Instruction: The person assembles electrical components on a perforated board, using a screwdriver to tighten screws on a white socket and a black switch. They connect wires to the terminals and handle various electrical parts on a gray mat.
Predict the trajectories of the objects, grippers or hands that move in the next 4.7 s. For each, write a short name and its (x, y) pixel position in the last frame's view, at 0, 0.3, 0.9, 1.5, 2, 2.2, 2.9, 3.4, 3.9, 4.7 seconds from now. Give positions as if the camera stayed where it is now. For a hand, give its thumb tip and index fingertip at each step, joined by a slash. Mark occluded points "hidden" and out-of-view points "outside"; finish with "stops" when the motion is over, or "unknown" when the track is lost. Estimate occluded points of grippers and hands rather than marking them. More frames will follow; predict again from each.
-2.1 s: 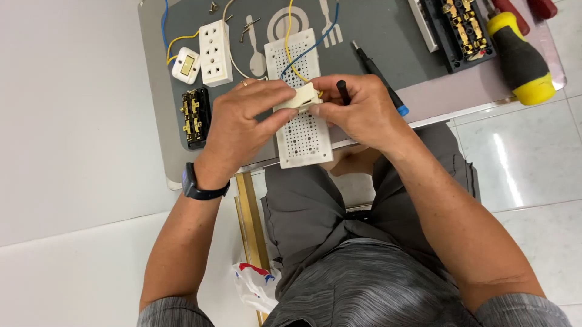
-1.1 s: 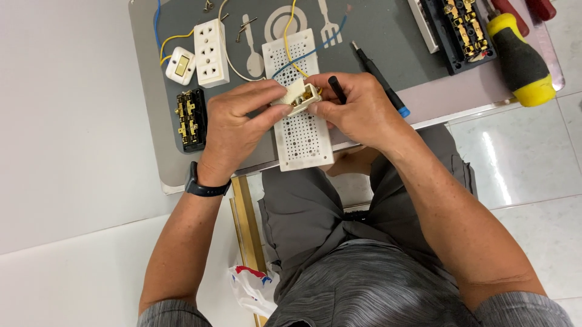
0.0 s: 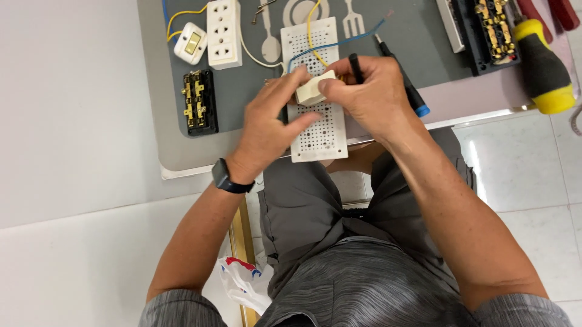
small black screwdriver: (356, 71) (357, 71) (358, 68) (358, 80) (357, 82) (362, 78) (355, 85) (353, 88) (358, 83) (360, 79)
yellow wire: (309, 29) (307, 30) (310, 33) (316, 27) (317, 26) (322, 27) (315, 30) (319, 28) (323, 27) (316, 29)
blue wire: (335, 44) (331, 48) (332, 51) (332, 38) (334, 43) (336, 43) (337, 48) (338, 44) (340, 43) (322, 36)
left hand: (322, 117)/(309, 68) (313, 100)/(318, 82) (322, 100)/(320, 93) (314, 100)/(323, 71) (310, 99)/(320, 73) (309, 101)/(321, 72) (309, 106)/(316, 78) (305, 104)/(316, 78) (308, 105)/(316, 75) (305, 108)/(301, 68)
right hand: (323, 82)/(322, 82) (326, 75)/(319, 81) (321, 81)/(331, 86) (331, 101)/(332, 74) (332, 98)/(329, 73) (328, 81)/(324, 74) (330, 105)/(327, 80) (328, 104)/(322, 79) (331, 90)/(326, 82) (326, 93)/(325, 74)

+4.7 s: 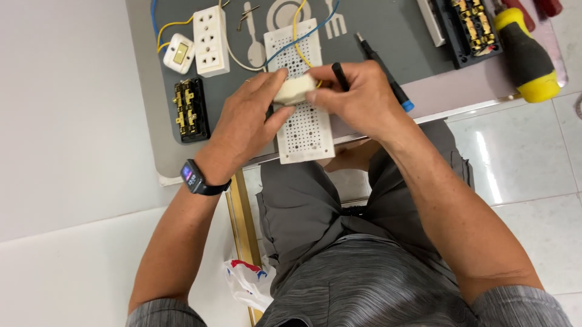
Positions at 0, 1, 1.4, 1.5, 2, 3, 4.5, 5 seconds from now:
cream fuse holder cover: (294, 86) (298, 73) (298, 82) (299, 84) (300, 73) (221, 91) stops
small black screwdriver: (341, 78) (348, 69) (347, 75) (346, 77) (344, 83) (355, 80) (347, 96) (360, 93)
yellow wire: (295, 32) (294, 34) (295, 36) (297, 36) (291, 23) (284, 30) (289, 43) (285, 41)
blue wire: (301, 38) (296, 36) (293, 30) (300, 36) (260, 26) (275, 38) (277, 42) (272, 40)
left hand: (291, 110)/(284, 71) (289, 90)/(290, 59) (298, 97)/(304, 78) (303, 97)/(304, 91) (289, 73)/(290, 91) (299, 106)/(294, 85) (291, 99)/(293, 85) (295, 102)/(287, 85)
right hand: (308, 94)/(306, 76) (315, 76)/(308, 77) (310, 94)/(308, 80) (311, 93)/(307, 82) (313, 98)/(313, 83) (316, 103)/(310, 75) (327, 88)/(324, 100) (336, 85)/(329, 94)

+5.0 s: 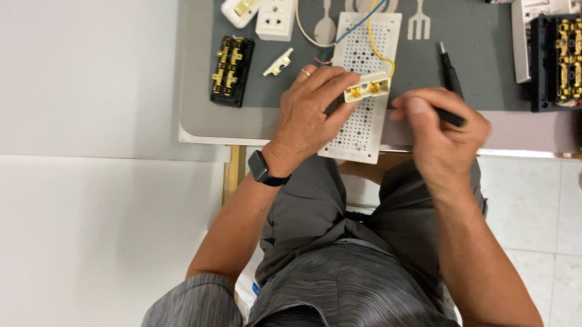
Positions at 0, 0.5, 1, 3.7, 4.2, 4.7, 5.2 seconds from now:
cream fuse holder base: (366, 87) (362, 89) (361, 81) hidden (388, 15) (386, 18) outside
small black screwdriver: (436, 112) (429, 100) (450, 107) hidden hidden (548, 121) (478, 65)
white perforated board: (360, 87) (360, 87) (360, 87) (369, 93) (379, 101) (382, 107) (382, 107)
yellow wire: (370, 32) (370, 32) (366, 29) hidden outside outside hidden
blue wire: (356, 25) (351, 24) (356, 29) hidden hidden (343, 42) hidden
left hand: (354, 98)/(355, 78) (355, 101)/(354, 78) (354, 96)/(351, 71) outside (363, 32)/(379, 6) (372, 35)/(372, 16) (352, 1)/outside
right hand: (413, 96)/(401, 102) (415, 92)/(405, 75) (427, 96)/(424, 77) (352, 163)/(346, 159) (376, 191)/(385, 160) (526, 149)/(532, 93) (461, 84)/(433, 58)

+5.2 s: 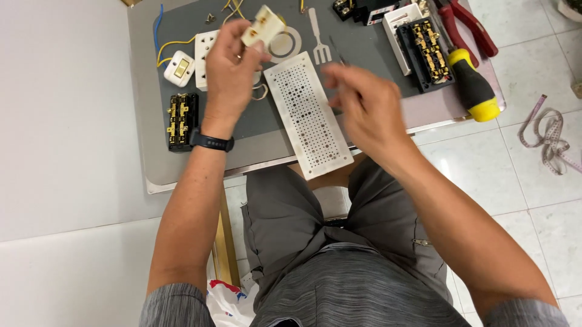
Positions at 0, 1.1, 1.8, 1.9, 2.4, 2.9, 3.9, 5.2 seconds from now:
cream fuse holder base: (263, 27) (216, 1) outside outside (262, 53) hidden hidden hidden
yellow wire: hidden outside (274, 13) (280, 21) (312, 6) (276, 9) (271, 15) (277, 12)
blue wire: hidden (232, 70) (219, 73) (218, 56) (235, 6) (237, 13) (240, 26) (240, 26)
left hand: (258, 46)/(255, 29) outside outside (186, 3)/(165, 21) (258, 60)/(257, 39) (285, 40)/(290, 52) (292, 41)/(291, 55) (297, 35)/(292, 50)
right hand: (348, 84)/(322, 71) (349, 3)/(357, 15) (301, 53)/(296, 40) (318, 42)/(313, 46) (319, 35)/(320, 44) (341, 99)/(365, 142) (331, 160)/(322, 164) (333, 163)/(325, 166)

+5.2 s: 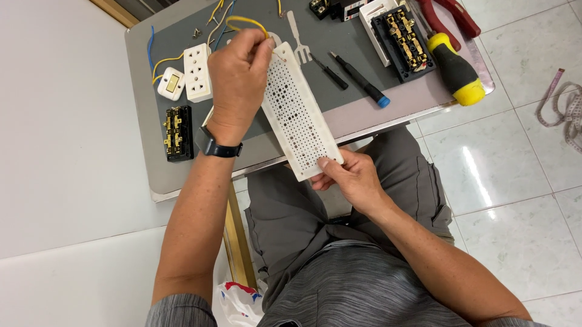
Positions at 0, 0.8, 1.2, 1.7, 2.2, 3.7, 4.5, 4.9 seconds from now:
cream fuse holder base: hidden hidden hidden hidden (248, 66) (251, 56) (226, 43) (220, 41)
white perforated board: (295, 112) (298, 109) (300, 114) (296, 118) (310, 113) (308, 118) (306, 118) (306, 114)
yellow wire: (246, 20) (257, 26) (260, 33) (257, 22) (245, 33) stops
blue wire: (219, 38) (219, 38) (219, 38) (219, 38) hidden (233, 49) (189, 62) (183, 36)
left hand: (268, 40)/(264, 54) (281, 55)/(282, 66) (292, 61)/(282, 72) (272, 57)/(265, 81) (247, 47)/(253, 55) (207, 52)/(218, 48) (204, 83)/(193, 75) (199, 55)/(202, 74)
right hand: (321, 160)/(314, 164) (322, 162)/(314, 162) (321, 162)/(313, 164) (321, 166)/(314, 164) (334, 161)/(324, 163) (337, 160)/(327, 166) (335, 159)/(325, 163) (333, 160)/(322, 159)

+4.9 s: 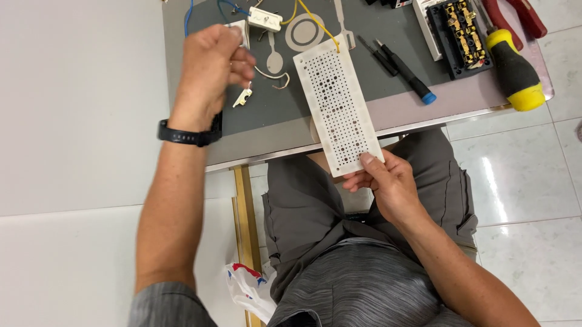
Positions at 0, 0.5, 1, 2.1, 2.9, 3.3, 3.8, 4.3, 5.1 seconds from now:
cream fuse holder base: (265, 19) (267, 22) (279, 42) (275, 53) (266, 51) (265, 53) (268, 72) (271, 92) (271, 92)
white perforated board: (338, 105) (336, 106) (338, 107) (331, 113) (329, 114) (324, 112) (327, 111) (336, 116) (339, 115)
yellow wire: (307, 11) (307, 11) (307, 11) (307, 11) (307, 11) (307, 11) (307, 11) (307, 11) (324, 45)
blue wire: (227, 11) (261, 37) (272, 42) (265, 80) (256, 76) (262, 66) (274, 73) (291, 93) (291, 93)
left hand: (241, 32)/(241, 52) (275, 46)/(275, 53) (289, 56)/(288, 62) (257, 109)/(260, 131) (260, 63)/(265, 78) (267, 65)/(274, 75) (293, 78)/(279, 91) (315, 20)/(317, 10) (301, 55)/(281, 59)
right hand: (364, 156)/(351, 154) (363, 157)/(350, 156) (363, 158)/(351, 160) (364, 148)/(358, 150) (344, 145)/(341, 157) (341, 155)/(337, 163) (343, 154)/(338, 163) (348, 157)/(339, 163) (350, 161)/(345, 153)

